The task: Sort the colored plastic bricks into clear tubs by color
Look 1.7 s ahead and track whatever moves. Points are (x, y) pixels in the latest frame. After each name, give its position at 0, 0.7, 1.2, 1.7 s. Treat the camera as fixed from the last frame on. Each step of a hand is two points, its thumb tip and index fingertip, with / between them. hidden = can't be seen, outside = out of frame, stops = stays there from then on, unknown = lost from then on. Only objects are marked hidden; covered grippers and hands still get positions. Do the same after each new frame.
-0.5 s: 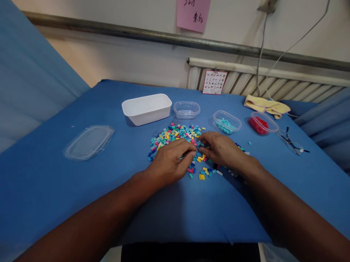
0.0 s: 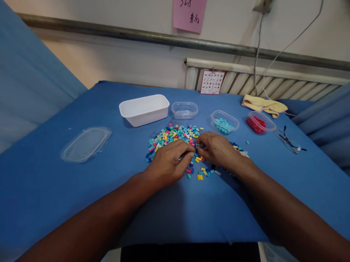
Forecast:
right hand: (198, 147)/(198, 146) (204, 149)/(202, 148) (201, 150)/(200, 153) (202, 146)/(200, 147)

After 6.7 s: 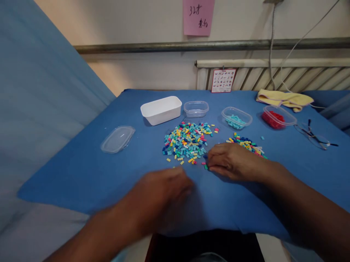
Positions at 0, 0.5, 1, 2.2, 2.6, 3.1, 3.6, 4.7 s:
small turquoise bricks: hidden hidden hidden hidden (206, 142) (207, 143) (240, 115) hidden
left hand: (187, 195)/(185, 202) (193, 163)/(195, 167) (198, 159)/(201, 154) (200, 155)/(200, 153) (204, 145)/(206, 142) (205, 148)/(207, 144) (206, 151)/(211, 148) (179, 124)/(183, 123)
right hand: (210, 169)/(211, 173) (209, 149)/(205, 148) (206, 155)/(205, 154) (212, 156)/(208, 155) (206, 143)/(205, 139) (205, 145)/(202, 140) (239, 114)/(239, 110) (214, 134)/(208, 132)

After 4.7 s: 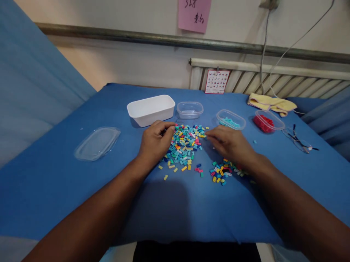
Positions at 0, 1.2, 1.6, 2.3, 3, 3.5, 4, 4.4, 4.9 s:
left hand: (173, 128)/(177, 127) (175, 132)/(180, 130) (176, 132)/(180, 131) (176, 132)/(181, 131) (176, 132)/(181, 131) (177, 133)/(182, 131) (184, 138)/(188, 136) (199, 149)/(198, 147) (194, 146)/(198, 141)
right hand: (210, 138)/(203, 136) (198, 146)/(195, 148) (199, 144)/(196, 144) (198, 150)/(194, 150) (235, 119)/(232, 115) (203, 136)/(197, 135) (209, 137)/(204, 135) (194, 148)/(194, 149) (196, 146)/(196, 145)

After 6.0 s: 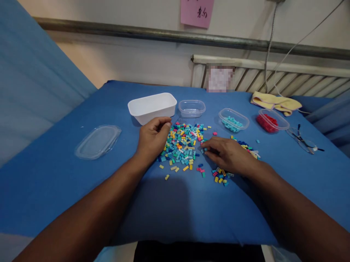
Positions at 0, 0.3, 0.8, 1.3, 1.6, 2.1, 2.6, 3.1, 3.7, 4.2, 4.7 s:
left hand: (170, 124)/(172, 120) (173, 126)/(175, 123) (173, 127)/(176, 124) (174, 127)/(176, 124) (174, 128)/(177, 124) stops
right hand: (207, 153)/(201, 150) (215, 141)/(209, 139) (215, 145)/(210, 142) (215, 147)/(211, 145) (216, 149)/(216, 152) (204, 153)/(201, 153) (206, 156)/(207, 156) (239, 120)/(237, 117) (210, 142)/(209, 143) (205, 145)/(200, 143) (206, 143)/(201, 143)

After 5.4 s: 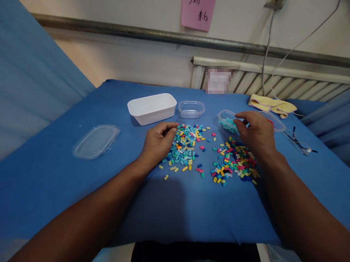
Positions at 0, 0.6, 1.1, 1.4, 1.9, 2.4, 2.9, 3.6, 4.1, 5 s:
left hand: (176, 130)/(179, 126) (177, 130)/(179, 127) (192, 145)/(197, 142) (200, 156)/(201, 149) (202, 162)/(202, 157) (196, 150)/(198, 143) (193, 146)/(197, 144) (204, 168)/(201, 166) (188, 138)/(188, 139) (174, 135)/(177, 133)
right hand: (236, 120)/(234, 117) (204, 149)/(197, 145) (207, 147)/(200, 146) (200, 151)/(200, 145) (202, 159)/(203, 156) (221, 145)/(223, 146) (202, 150)/(199, 152) (203, 166)/(203, 166) (222, 154)/(218, 154) (213, 153)/(212, 154)

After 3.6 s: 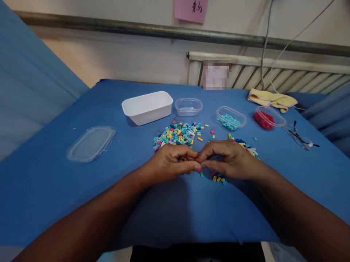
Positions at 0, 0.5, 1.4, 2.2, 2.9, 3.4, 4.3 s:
left hand: (202, 168)/(199, 166) (184, 138)/(185, 138) (171, 134)/(174, 132) (184, 131)/(184, 134) (203, 163)/(196, 167) (200, 149)/(202, 145) (170, 126)/(174, 122)
right hand: (201, 166)/(201, 166) (220, 152)/(216, 152) (211, 151)/(211, 152) (199, 154)/(195, 147) (201, 167)/(198, 163) (200, 151)/(195, 152) (220, 145)/(221, 146)

